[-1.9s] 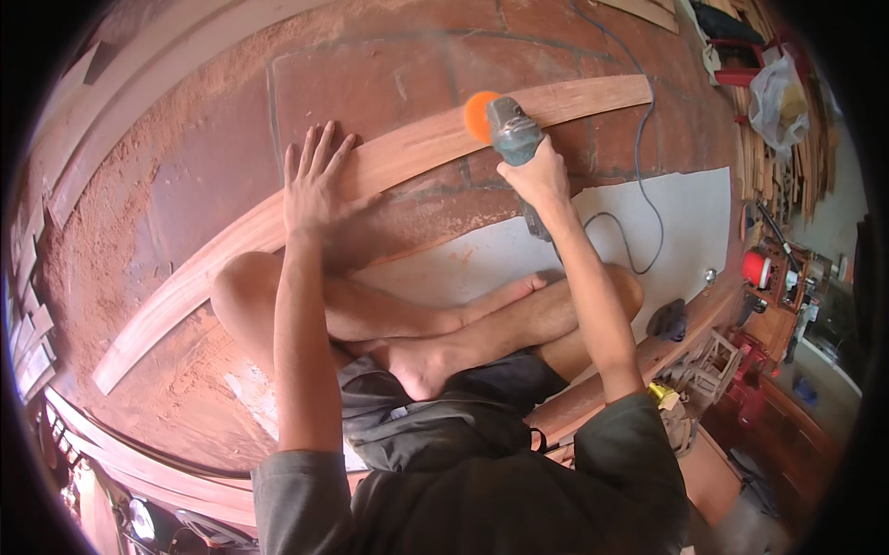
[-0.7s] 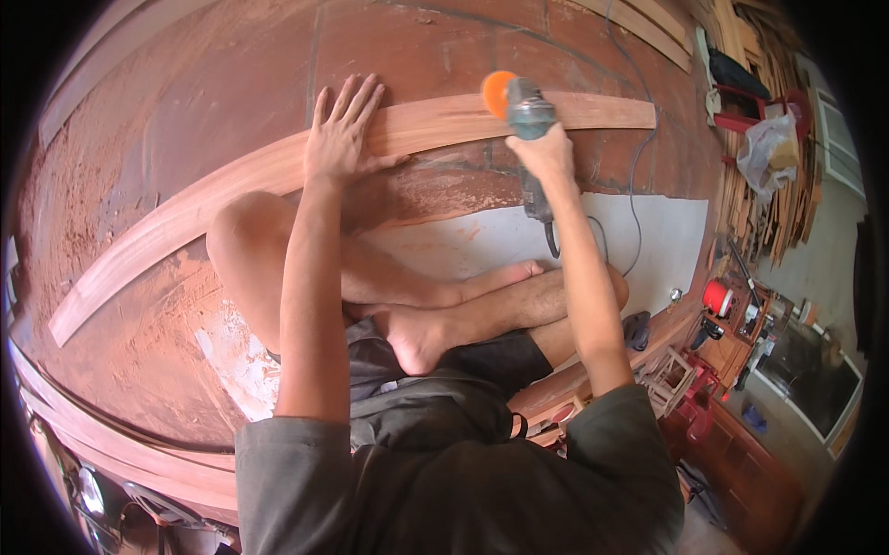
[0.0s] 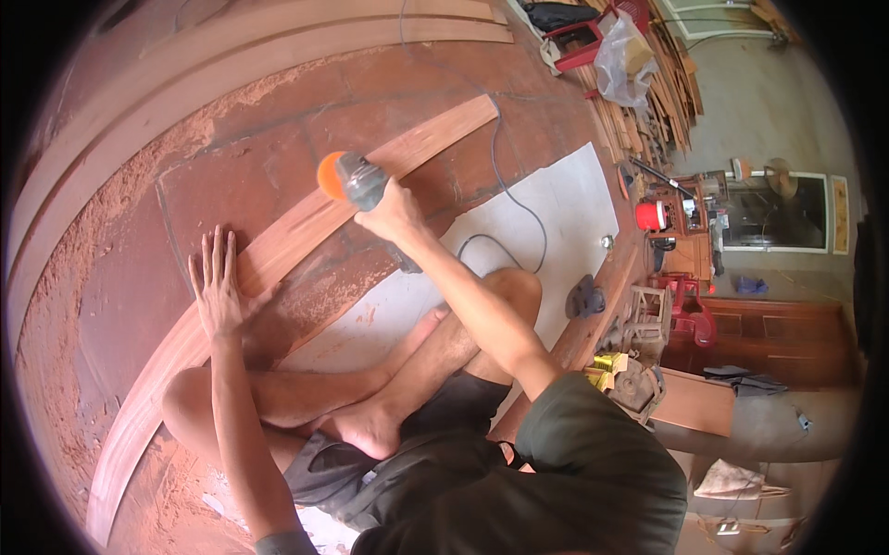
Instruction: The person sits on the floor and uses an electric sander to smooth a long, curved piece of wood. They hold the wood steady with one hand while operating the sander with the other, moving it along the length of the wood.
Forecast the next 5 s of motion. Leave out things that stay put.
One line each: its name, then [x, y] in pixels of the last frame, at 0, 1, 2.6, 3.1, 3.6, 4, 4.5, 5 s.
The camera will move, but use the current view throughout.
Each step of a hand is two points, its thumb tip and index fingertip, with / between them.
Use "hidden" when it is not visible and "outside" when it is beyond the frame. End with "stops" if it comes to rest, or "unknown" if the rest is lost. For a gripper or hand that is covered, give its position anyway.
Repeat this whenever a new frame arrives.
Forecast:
electric sander with orange disc: [367, 189] [398, 176] [390, 181] [379, 169] [369, 180] [350, 198] [350, 211] [355, 215]
long curved wooden plank: [257, 266] [230, 283] [233, 269] [233, 269] [233, 269] [202, 297] [211, 291] [206, 297]
left hand: [274, 282]/[227, 231] [214, 333]/[184, 293] unknown
right hand: [362, 215]/[386, 187] [392, 205]/[414, 174] [382, 207]/[408, 178] [370, 200]/[396, 170] [364, 202]/[387, 169] [342, 228]/[370, 195] [342, 241]/[371, 208] [344, 243]/[375, 212]

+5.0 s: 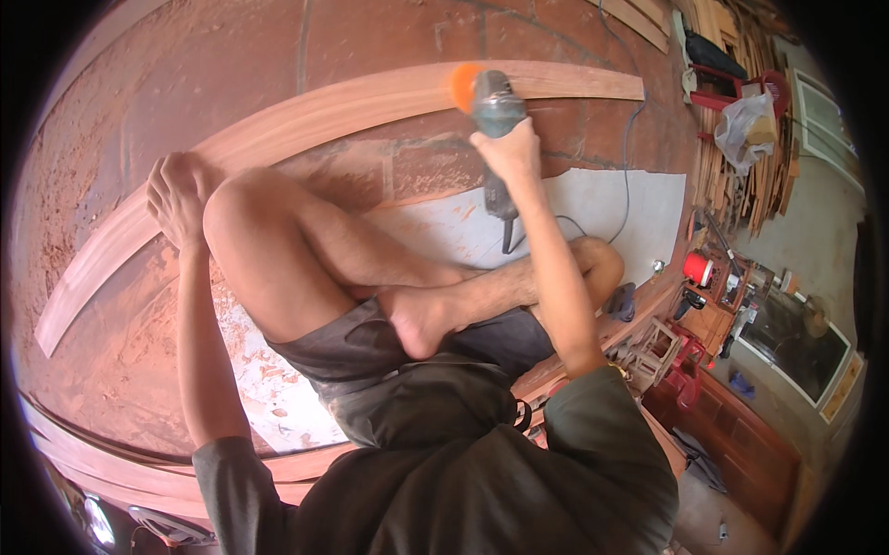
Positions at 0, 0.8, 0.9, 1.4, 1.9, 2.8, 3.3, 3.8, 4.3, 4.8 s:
electric sander with orange disc: [499, 118] [520, 90] [494, 92] [509, 96] [489, 93] [487, 90] [485, 86] [431, 80] [421, 91] [467, 98]
right hand: [479, 137]/[515, 125] [494, 100]/[519, 95] [471, 107]/[504, 96] [482, 112]/[521, 103] [465, 113]/[501, 101] [462, 109]/[487, 96] [458, 107]/[493, 97] [418, 113]/[457, 86] [409, 126]/[449, 96] [445, 122]/[487, 107]

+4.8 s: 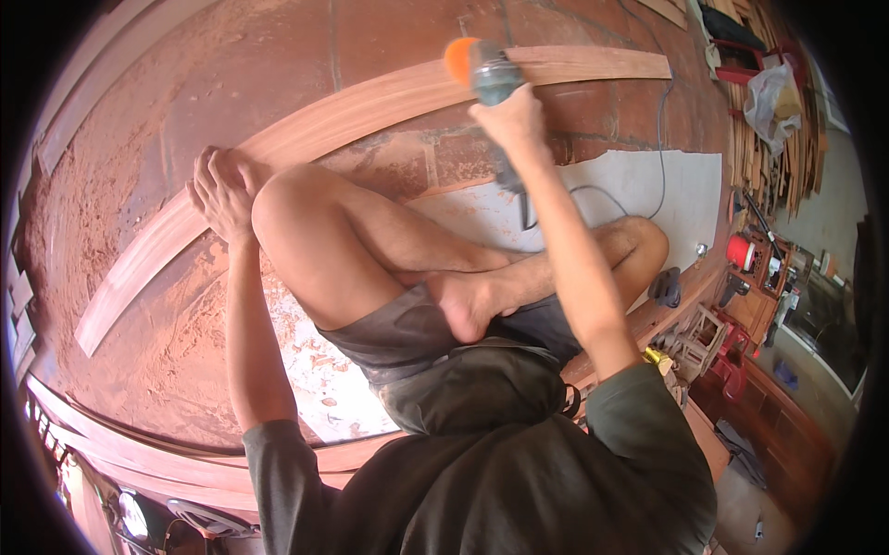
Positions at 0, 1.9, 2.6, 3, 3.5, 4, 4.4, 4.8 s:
electric sander with orange disc: [496, 86] [488, 93] [500, 90] [561, 84] [572, 92] [478, 100] [531, 102] [576, 120]
long curved wooden plank: [331, 121] [353, 118] [369, 105] [365, 108] [348, 114] [327, 122] [352, 110] [387, 92]
left hand: [242, 162]/[217, 148] [235, 169]/[214, 156] [242, 167]/[217, 155] [234, 169]/[212, 157] [239, 166]/[218, 154] [241, 164]/[219, 155] [241, 187]/[210, 152] [220, 199]/[202, 160]
right hand: [478, 110]/[517, 93] [488, 119]/[524, 101] [495, 116]/[529, 98] [540, 97]/[575, 96] [552, 108]/[586, 104] [473, 129]/[506, 106] [511, 118]/[517, 115] [565, 126]/[561, 117]

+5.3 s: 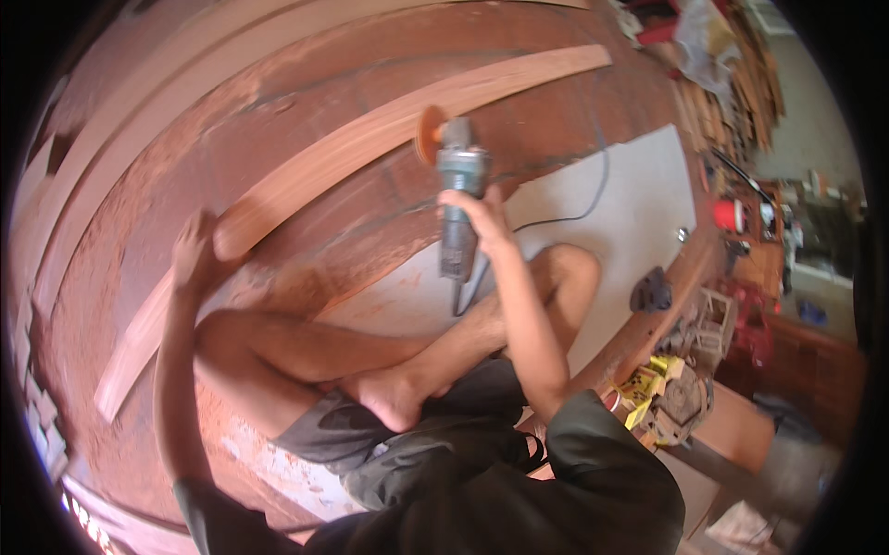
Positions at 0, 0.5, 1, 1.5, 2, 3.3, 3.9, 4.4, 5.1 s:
electric sander with orange disc: [460, 176] [467, 135] [407, 152] [397, 150] [401, 145] [399, 164] [387, 192] [440, 147] [422, 171]
long curved wooden plank: [306, 176] [300, 201] [289, 215] [283, 227] stops
left hand: [239, 253]/[217, 218] [213, 234]/[194, 228] [156, 318]/[152, 320] [168, 321]/[161, 325] stops
right hand: [443, 195]/[448, 184] [450, 152]/[471, 138] [397, 176]/[420, 156] [387, 169]/[412, 156] [389, 167]/[411, 155] [383, 191]/[407, 173] [373, 220]/[391, 198] [416, 170]/[436, 170] [408, 190]/[428, 183]

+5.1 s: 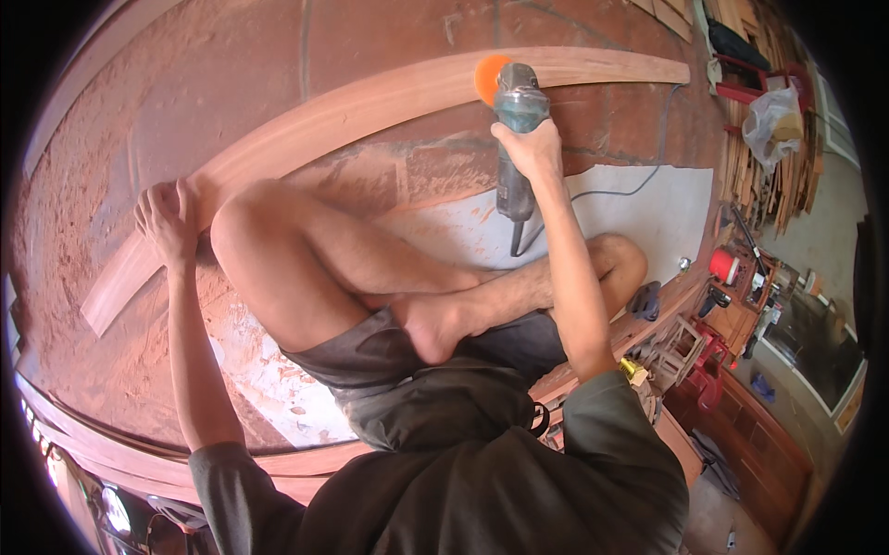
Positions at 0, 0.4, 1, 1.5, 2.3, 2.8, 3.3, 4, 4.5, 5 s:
electric sander with orange disc: [521, 114] [516, 94] [498, 88] [484, 85] [377, 104] [424, 101] [474, 105] [436, 115] [475, 101] [538, 99]
long curved wooden plank: [354, 110] [342, 117] [336, 120] [337, 118] [319, 125] [320, 125] [324, 121] [336, 114] [381, 93] [375, 75]
left hand: [182, 184]/[167, 189] [185, 180]/[169, 188] [187, 177]/[172, 186] [187, 176]/[171, 185] [182, 176]/[168, 183] [183, 176]/[169, 185] [179, 177]/[168, 183] [174, 180]/[168, 181] [189, 197]/[181, 168] [157, 238]/[127, 204]
right hand: [503, 125]/[519, 126] [490, 112]/[504, 111] [469, 107]/[487, 106] [451, 102]/[474, 100] [367, 137]/[395, 117] [403, 132]/[428, 123] [448, 130]/[467, 122] [424, 143]/[443, 134] [454, 127]/[486, 109] [515, 116]/[522, 104]

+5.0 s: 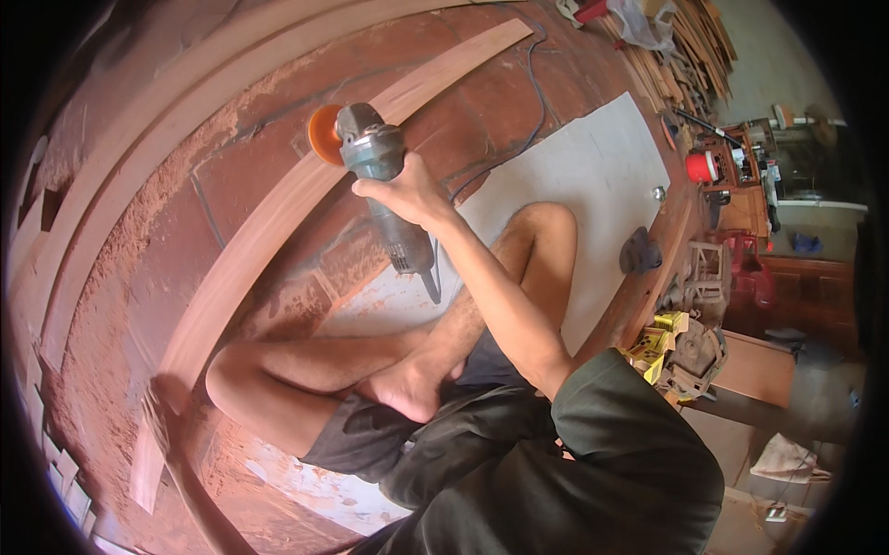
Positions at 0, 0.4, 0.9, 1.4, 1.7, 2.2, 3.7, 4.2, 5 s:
electric sander with orange disc: [376, 162] [380, 153] [384, 161] [395, 151] [397, 132] [343, 159] [282, 216] [295, 213] [281, 210]
long curved wooden plank: [285, 208] [290, 198] [313, 183] [306, 183] [306, 183] [303, 194] [351, 142] [291, 208] [284, 207]
left hand: [187, 393]/[153, 372] [183, 349]/[168, 337] [187, 301]/[192, 327] [232, 230]/[224, 238] [169, 336]/[163, 336] [168, 370]/[163, 375] [172, 371]/[159, 374] [170, 364]/[164, 372] [170, 363]/[165, 372]
right hand: [363, 189]/[372, 173] [362, 182]/[368, 169] [368, 190]/[376, 179] [379, 169]/[388, 161] [385, 155]/[401, 135] [340, 185]/[358, 165] [291, 245]/[303, 211] [298, 240]/[316, 210] [288, 240]/[299, 214]

